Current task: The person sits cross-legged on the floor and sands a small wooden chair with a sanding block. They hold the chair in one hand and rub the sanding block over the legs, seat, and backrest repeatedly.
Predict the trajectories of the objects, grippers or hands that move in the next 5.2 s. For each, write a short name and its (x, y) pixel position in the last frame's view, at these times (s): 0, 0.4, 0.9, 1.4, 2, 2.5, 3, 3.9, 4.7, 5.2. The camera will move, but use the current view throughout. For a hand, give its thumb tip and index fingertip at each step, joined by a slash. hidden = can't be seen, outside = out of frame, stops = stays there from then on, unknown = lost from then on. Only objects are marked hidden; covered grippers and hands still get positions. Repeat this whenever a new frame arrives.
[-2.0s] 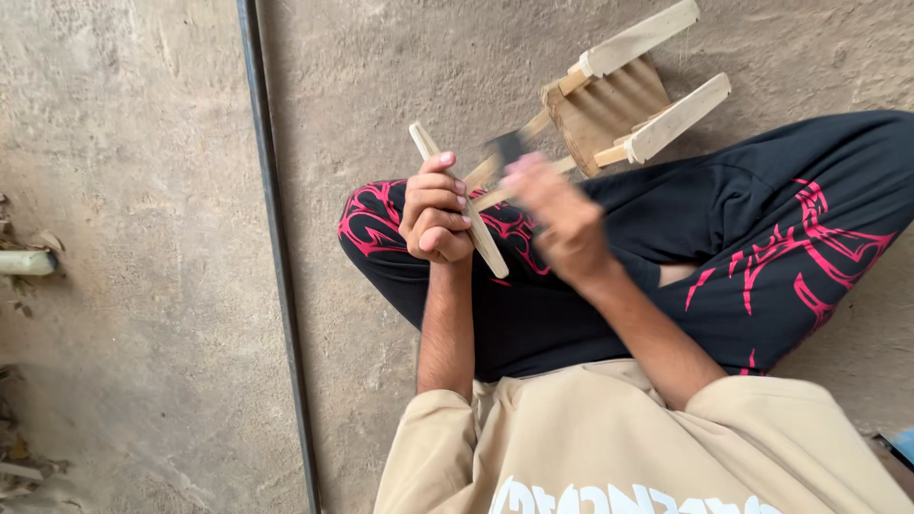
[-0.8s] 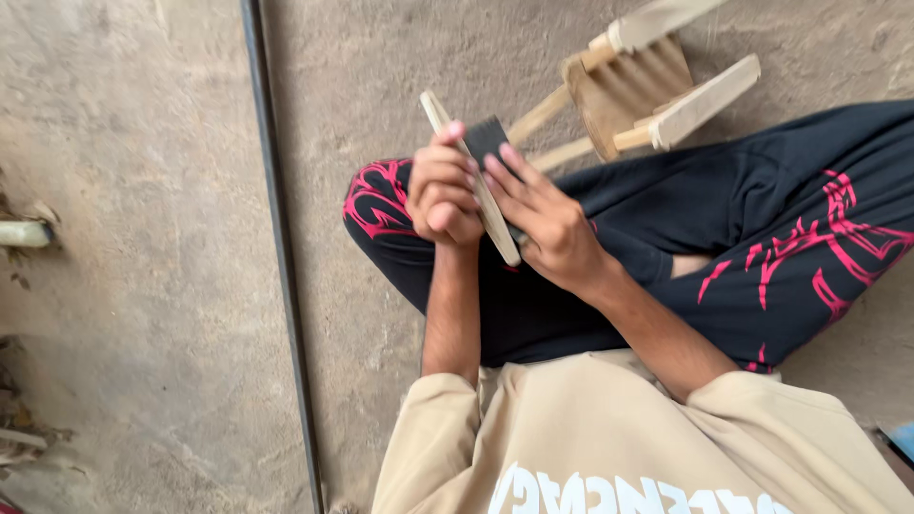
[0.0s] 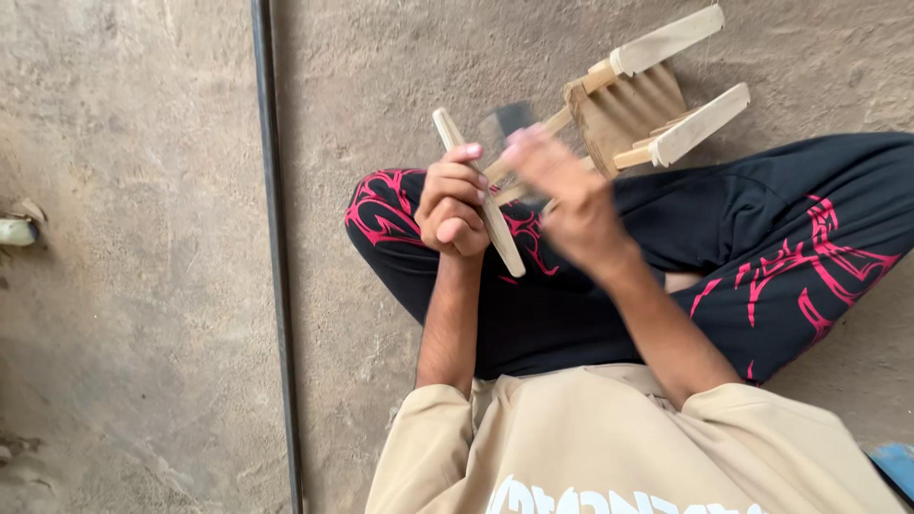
small wooden chair: (597, 126) (596, 136) (595, 134) (592, 134) (593, 141) (588, 133) (592, 141) (595, 144) (597, 125) (589, 142)
black sanding block: (518, 134) (496, 157) (504, 157) (519, 142) (503, 156) (540, 126) (515, 157) (496, 173) (536, 130) (493, 162)
right hand: (557, 210)/(508, 162) (564, 196)/(511, 158) (551, 186)/(505, 153) (558, 183)/(512, 142) (556, 188)/(509, 153) (560, 179)/(519, 143) (558, 202)/(514, 155) (555, 212)/(506, 174) (556, 168)/(512, 146) (558, 204)/(505, 163)

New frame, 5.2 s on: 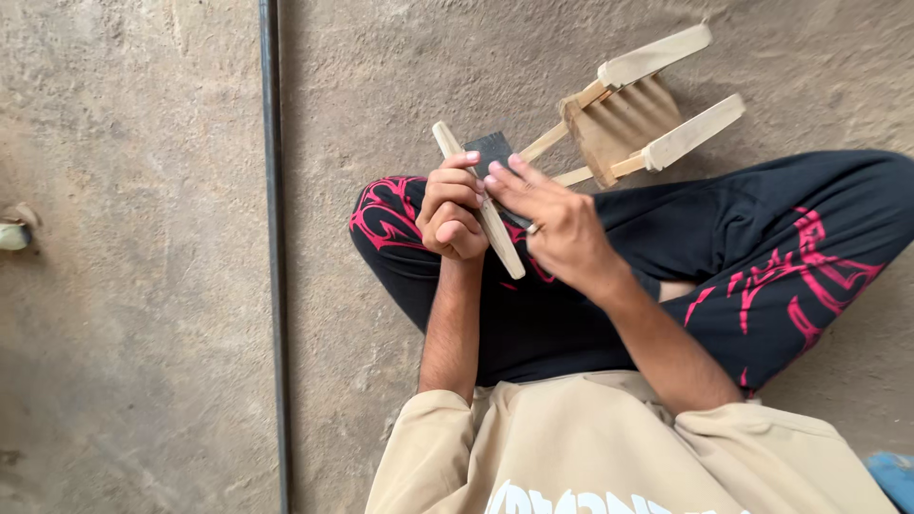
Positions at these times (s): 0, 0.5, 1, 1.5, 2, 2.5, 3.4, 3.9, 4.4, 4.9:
small wooden chair: (591, 140) (600, 127) (596, 138) (597, 115) (576, 90) (591, 128) (600, 160) (600, 172) (576, 174) (563, 168)
black sanding block: (494, 161) (545, 125) (495, 160) (691, 193) (729, 183) (685, 211) (552, 177) (575, 154) (548, 141) (530, 143)
left hand: (440, 234)/(472, 222) (444, 237)/(473, 223) (434, 228)/(473, 219) (482, 246)/(506, 193) (510, 262)/(520, 157) (516, 288)/(495, 179) (511, 273)/(503, 238) (519, 282)/(500, 246) (501, 231)/(487, 199) (462, 218)/(483, 181)
right hand: (558, 203)/(506, 162) (566, 181)/(524, 142) (556, 192)/(504, 162) (688, 223)/(706, 180) (724, 212)/(732, 185) (685, 240)/(700, 192) (546, 175)/(566, 173) (560, 173)/(558, 123) (557, 146)/(552, 118) (545, 141)/(546, 125)

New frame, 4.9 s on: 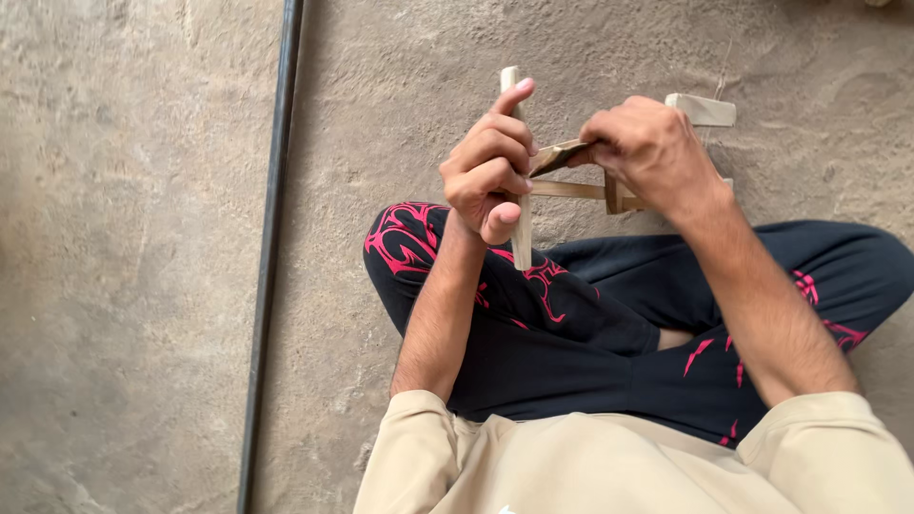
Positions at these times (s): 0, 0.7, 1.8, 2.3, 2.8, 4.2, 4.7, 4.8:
small wooden chair: (614, 171) (619, 164) (630, 153) (635, 158) (635, 156) (643, 155) stops
black sanding block: (561, 156) (561, 151) (552, 151) (549, 151) (547, 153) (538, 149) stops
left hand: (512, 209)/(523, 182) (505, 191)/(526, 178) (500, 189)/(521, 174) (430, 166)/(506, 103) (422, 159)/(480, 102) (445, 154)/(497, 147) stops
right hand: (576, 155)/(580, 140) (570, 150)/(584, 135) (543, 151)/(545, 132) (536, 153)/(546, 131) (531, 159)/(549, 136) (530, 162)/(542, 140) (536, 161)/(549, 137) (527, 160)/(543, 133)

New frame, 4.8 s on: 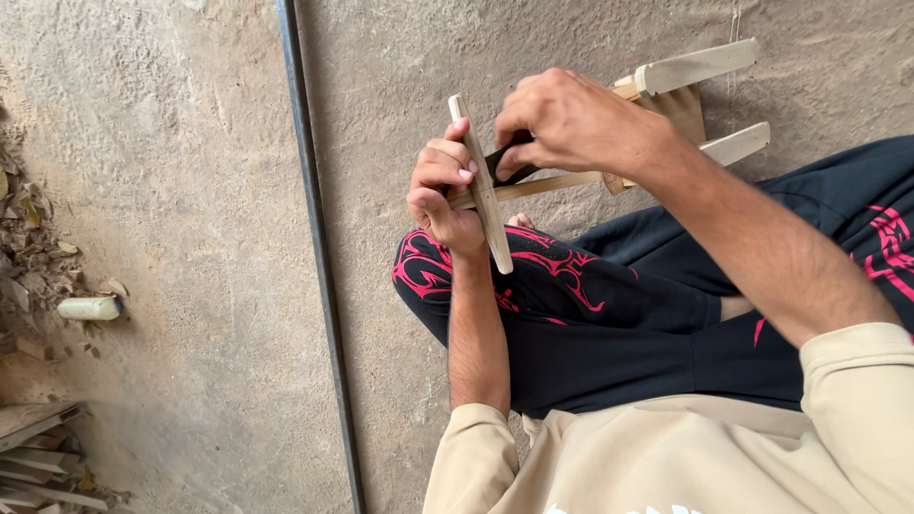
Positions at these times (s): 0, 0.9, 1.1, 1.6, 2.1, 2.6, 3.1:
small wooden chair: (607, 147) (610, 152) (631, 139) (622, 153) (623, 155) (638, 157) (636, 157)
black sanding block: (513, 157) (620, 76) (568, 137) (570, 139) (546, 146) (605, 127) (606, 144)
left hand: (411, 199)/(466, 179) (411, 206)/(466, 185) (413, 204)/(468, 183) (416, 208)/(470, 188) (414, 210)/(473, 186) (416, 224)/(473, 188) (431, 209)/(470, 211)
right hand: (503, 174)/(514, 143) (598, 63)/(630, 52) (555, 157)/(572, 142) (552, 168)/(554, 136) (550, 162)/(556, 132) (608, 172)/(604, 132) (587, 198)/(576, 144)

